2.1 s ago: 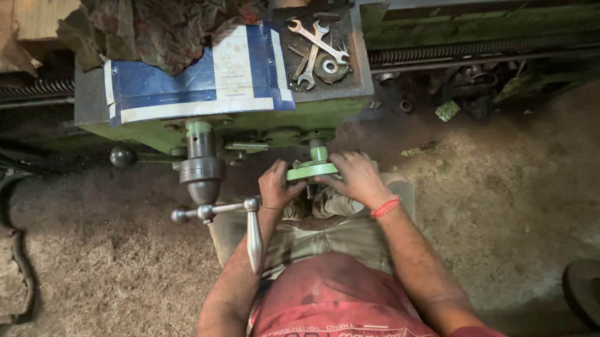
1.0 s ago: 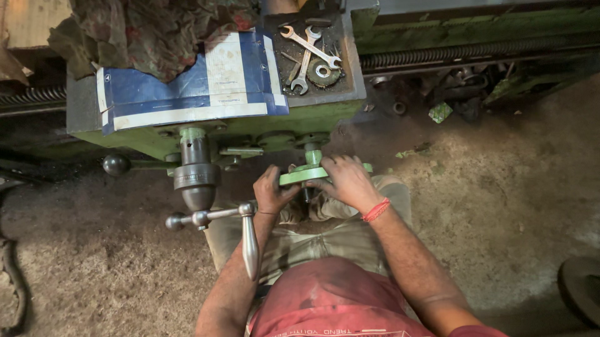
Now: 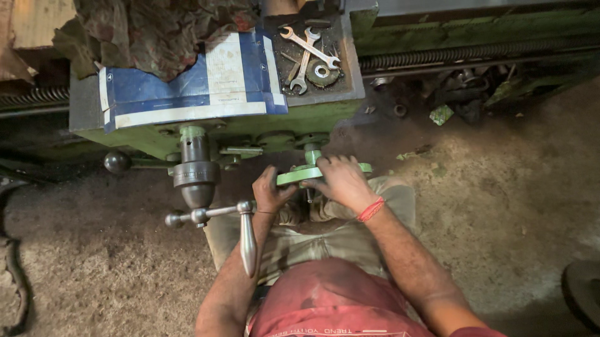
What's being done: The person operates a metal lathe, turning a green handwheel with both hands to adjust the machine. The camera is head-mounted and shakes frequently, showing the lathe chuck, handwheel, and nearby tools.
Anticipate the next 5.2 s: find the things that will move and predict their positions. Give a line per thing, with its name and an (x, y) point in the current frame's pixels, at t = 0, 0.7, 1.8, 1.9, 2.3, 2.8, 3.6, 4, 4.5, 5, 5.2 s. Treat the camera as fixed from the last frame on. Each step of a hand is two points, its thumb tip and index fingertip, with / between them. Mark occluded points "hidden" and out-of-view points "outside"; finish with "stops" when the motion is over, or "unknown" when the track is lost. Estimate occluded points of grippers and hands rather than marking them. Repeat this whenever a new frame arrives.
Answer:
right hand: (307, 185)/(321, 165) (308, 303)/(289, 288) (318, 177)/(320, 155) (317, 176)/(321, 157) (312, 178)/(318, 160) (308, 180)/(316, 160) (308, 180)/(313, 161) (306, 180)/(311, 162) (301, 181)/(308, 161) stops

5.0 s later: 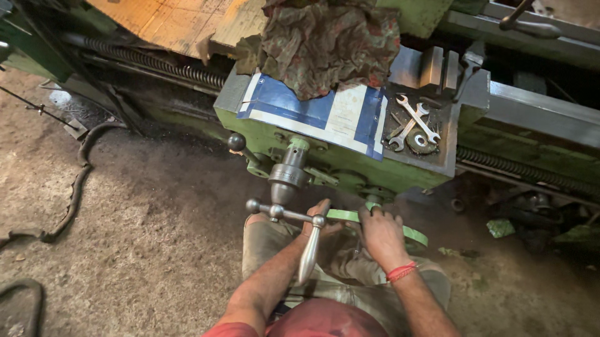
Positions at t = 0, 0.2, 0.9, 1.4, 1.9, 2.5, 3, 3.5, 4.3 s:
left hand: (344, 223)/(330, 210) (343, 219)/(328, 212) (340, 222)/(328, 208) (346, 221)/(346, 206) (342, 223)/(346, 206) (339, 224)/(341, 208) (328, 224)/(332, 208) (327, 219)/(331, 207) (324, 220)/(325, 209)
right hand: (352, 225)/(364, 214) (351, 224)/(361, 212) (345, 223)/(358, 214) (344, 223)/(358, 214) (376, 234)/(391, 221) (373, 233)/(390, 219) (358, 234)/(376, 216) (355, 231)/(374, 220) (354, 231)/(374, 221)

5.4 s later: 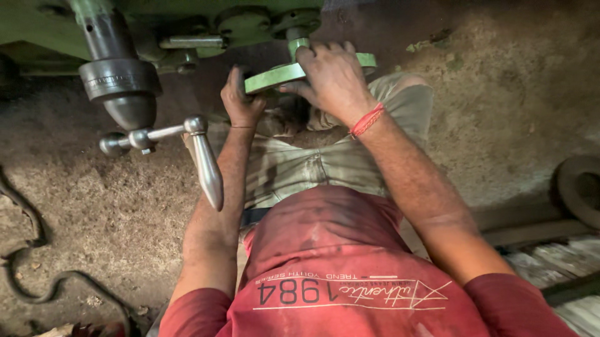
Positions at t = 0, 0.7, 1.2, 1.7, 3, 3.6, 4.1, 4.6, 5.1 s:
left hand: (259, 85)/(249, 72) (250, 79)/(239, 72) (252, 80)/(240, 70) (260, 88)/(249, 74) (271, 76)/(256, 72) stops
right hand: (285, 89)/(302, 57) (272, 90)/(291, 62) (269, 87)/(287, 62) (278, 91)/(296, 61) (283, 84)/(303, 61) (282, 84)/(303, 59) (281, 86)/(301, 60) stops

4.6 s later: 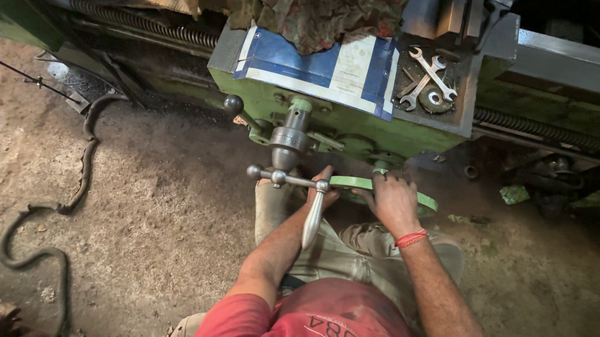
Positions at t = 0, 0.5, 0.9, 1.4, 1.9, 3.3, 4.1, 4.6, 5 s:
left hand: (341, 184)/(333, 177) (341, 184)/(332, 178) (357, 193)/(359, 171) (363, 191)/(357, 175) (343, 192)/(333, 183) (346, 193)/(339, 179) (351, 185)/(342, 181) stops
right hand: (355, 191)/(378, 183) (354, 192)/(376, 185) (354, 190)/(371, 173) (356, 192)/(374, 176) (359, 197)/(380, 187) (354, 194)/(377, 180) stops

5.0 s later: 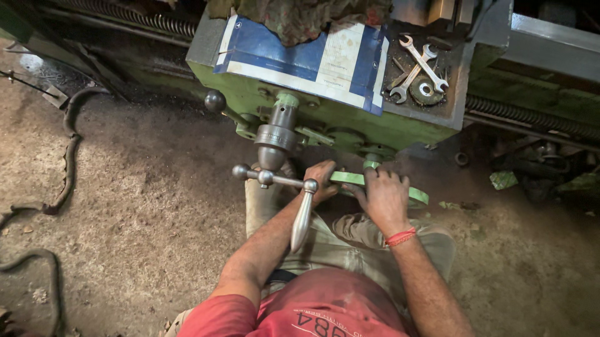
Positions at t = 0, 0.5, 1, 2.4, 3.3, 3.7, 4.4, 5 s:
green handwheel: (376, 184) (375, 186) (367, 187) (371, 189) (365, 188) (364, 187) (361, 186) (359, 186)
left hand: (343, 176)/(332, 174) (339, 180)/(329, 175) (329, 181)/(319, 174) (331, 176)/(321, 173) (326, 181)/(316, 173) (325, 182)/(318, 167) (322, 182)/(314, 172) (321, 180)/(313, 166)
right hand: (347, 186)/(369, 176) (343, 187)/(365, 177) (334, 186)/(356, 176) (332, 188)/(354, 179) (329, 187)/(349, 177) (329, 185)/(347, 177) (326, 185)/(343, 176) (322, 186)/(340, 176)

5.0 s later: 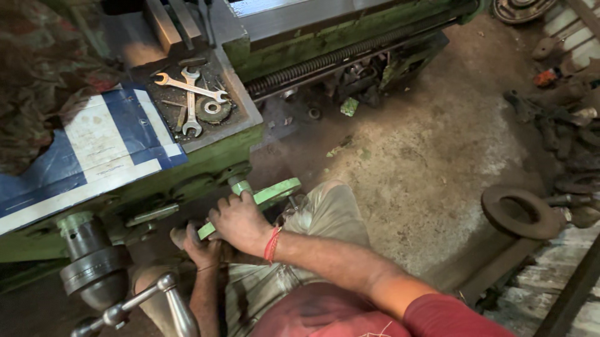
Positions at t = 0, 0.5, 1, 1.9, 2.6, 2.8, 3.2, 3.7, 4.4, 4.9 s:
right hand: (214, 239)/(222, 218) (214, 239)/(221, 219) (214, 239)/(221, 220) (219, 229)/(221, 220) (216, 231)/(219, 220) (216, 234)/(219, 220) (214, 235)/(217, 222) (216, 229)/(216, 222) (216, 230)/(214, 222) (235, 226)/(238, 196)

